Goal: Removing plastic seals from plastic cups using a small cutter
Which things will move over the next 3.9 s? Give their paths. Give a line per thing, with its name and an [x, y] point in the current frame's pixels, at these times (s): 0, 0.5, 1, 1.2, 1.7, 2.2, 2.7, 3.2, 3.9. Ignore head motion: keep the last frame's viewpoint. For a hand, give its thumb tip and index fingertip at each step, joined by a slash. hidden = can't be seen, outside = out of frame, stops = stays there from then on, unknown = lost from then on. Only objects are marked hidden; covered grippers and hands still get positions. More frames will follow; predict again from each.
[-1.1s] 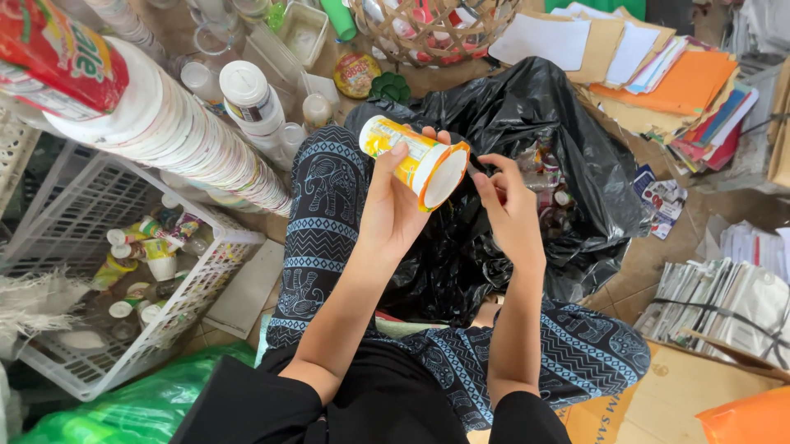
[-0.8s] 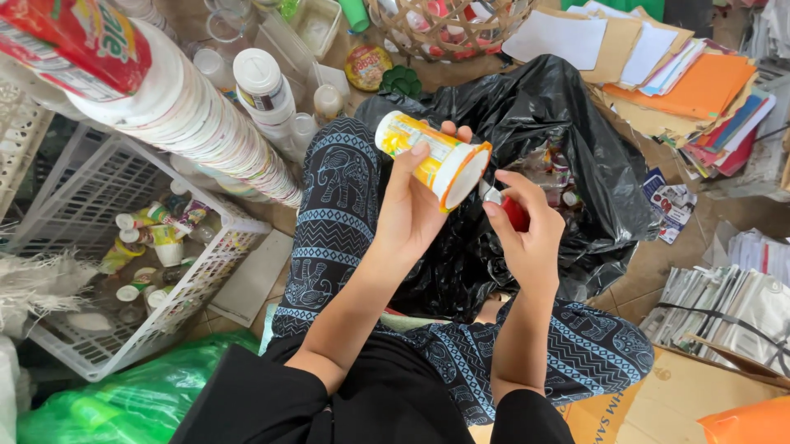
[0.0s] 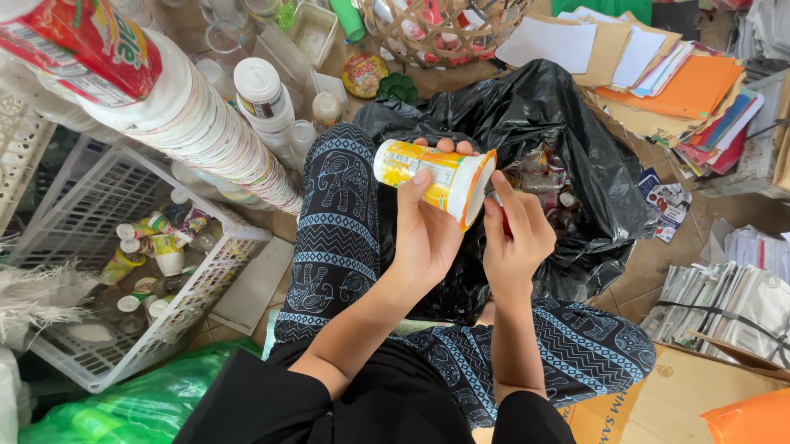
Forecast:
yellow and white plastic cup: [436, 176] [438, 181] [427, 181] [436, 180] [466, 205] [477, 215] [477, 227] [466, 202] [472, 210]
small red cutter: [502, 216] [509, 216] [516, 216] [526, 246] [525, 255] [532, 248] [537, 251] [532, 249] [540, 246]
left hand: [421, 168]/[419, 139] [427, 172]/[425, 146] [428, 183]/[412, 142] [488, 207]/[412, 141] [515, 205]/[428, 175] [512, 209]/[447, 180] [533, 247]/[457, 208] [455, 182]/[430, 158] [469, 190]/[443, 160]
right hand: [489, 195]/[494, 171] [542, 189]/[558, 160] [515, 222]/[532, 176] [516, 256]/[531, 207] [504, 251]/[523, 235] [516, 250]/[530, 232] [524, 252]/[534, 230] [516, 254]/[530, 232] [527, 250]/[537, 231]

